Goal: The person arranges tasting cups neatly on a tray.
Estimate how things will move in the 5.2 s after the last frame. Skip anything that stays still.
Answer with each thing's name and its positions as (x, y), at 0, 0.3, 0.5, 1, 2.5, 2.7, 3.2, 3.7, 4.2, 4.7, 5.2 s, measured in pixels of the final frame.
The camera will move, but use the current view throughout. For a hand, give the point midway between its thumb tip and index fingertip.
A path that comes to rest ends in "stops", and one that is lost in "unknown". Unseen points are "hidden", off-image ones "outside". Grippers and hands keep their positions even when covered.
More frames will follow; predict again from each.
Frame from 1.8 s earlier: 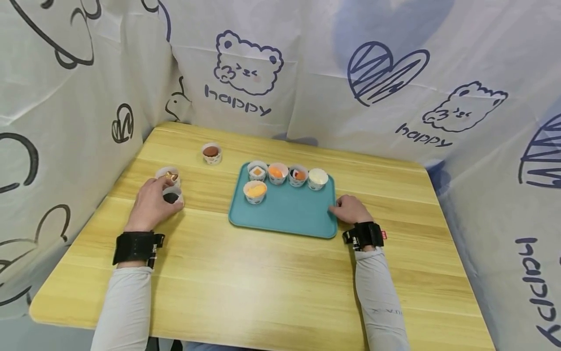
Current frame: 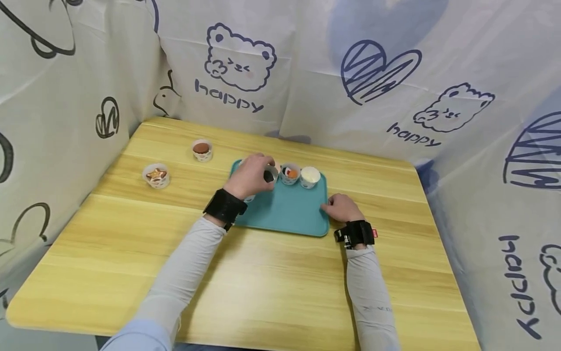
tasting cup with black food: (269, 175) (272, 180) (272, 183) (270, 189) stops
tasting cup with star-shaped cookie: (156, 175) (156, 175) (156, 175) (156, 175) (156, 175) (156, 175) (159, 173) (165, 168) (210, 157) (255, 161) (286, 168)
left hand: (271, 176) (275, 179) (276, 182) (273, 188) (173, 164) (168, 168) (162, 172) (169, 167) (214, 160) (259, 164) (288, 170)

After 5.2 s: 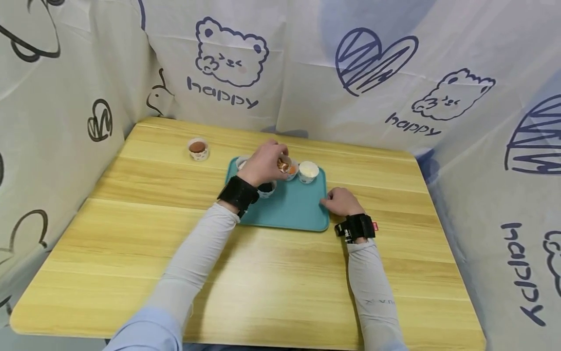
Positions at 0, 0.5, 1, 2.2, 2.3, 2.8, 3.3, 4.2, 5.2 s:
tasting cup with star-shaped cookie: (282, 165) (291, 175) (290, 181) (288, 184) stops
tasting cup with brown food: (197, 149) (197, 149) (197, 149) (197, 149) (197, 149) (197, 149) (198, 149) (200, 149) (253, 154)
left hand: (285, 167) (294, 176) (295, 182) (294, 182) (291, 176) (244, 160) (209, 153) (202, 152) (256, 156)

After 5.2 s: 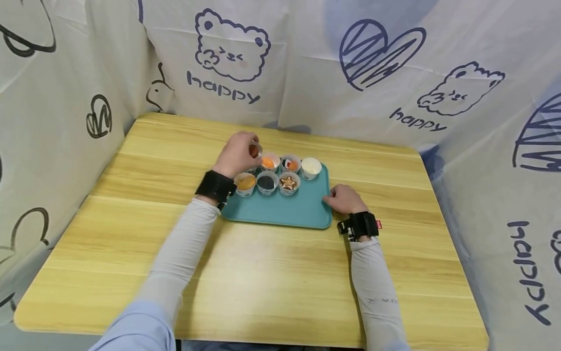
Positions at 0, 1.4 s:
tasting cup with brown food: (254, 151) (315, 182)
left hand: (258, 153) (319, 181)

